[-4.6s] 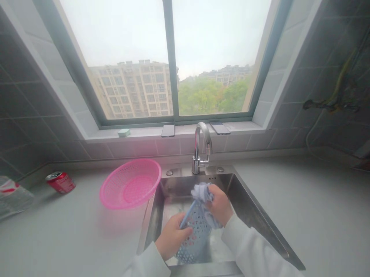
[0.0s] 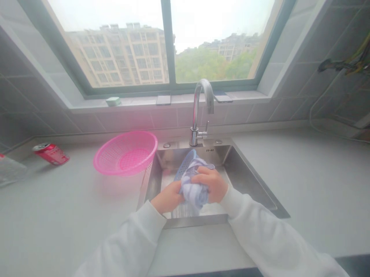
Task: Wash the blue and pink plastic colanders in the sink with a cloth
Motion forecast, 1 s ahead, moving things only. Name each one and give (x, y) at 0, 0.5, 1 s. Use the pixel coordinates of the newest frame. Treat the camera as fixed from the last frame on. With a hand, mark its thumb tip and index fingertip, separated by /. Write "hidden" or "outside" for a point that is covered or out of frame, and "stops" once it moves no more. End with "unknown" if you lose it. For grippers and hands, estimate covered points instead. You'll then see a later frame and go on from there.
blue plastic colander: (187, 168) (193, 175) (191, 180)
pale lavender cloth: (196, 186) (215, 162) (210, 165)
left hand: (193, 196)/(198, 189) (187, 200)/(195, 187) (182, 200)/(190, 195)
right hand: (195, 186)/(192, 181) (214, 157)/(212, 156) (206, 163)/(204, 159)

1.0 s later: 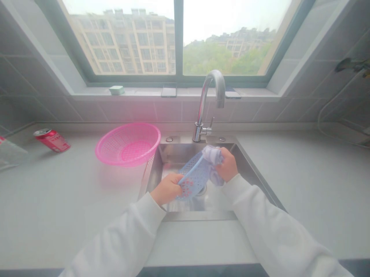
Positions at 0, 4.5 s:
blue plastic colander: (194, 175) (199, 166)
left hand: (184, 194)/(192, 190) (189, 179)/(181, 153)

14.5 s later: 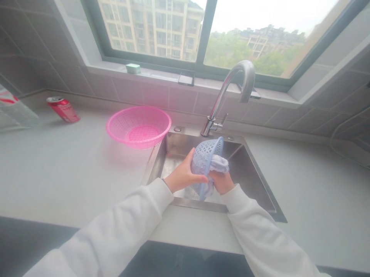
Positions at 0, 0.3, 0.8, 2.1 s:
blue plastic colander: (207, 164) (208, 163) (211, 164) (213, 169)
left hand: (212, 181)/(193, 147) (213, 186)/(193, 147) (212, 187)/(195, 147) (204, 172)/(207, 152)

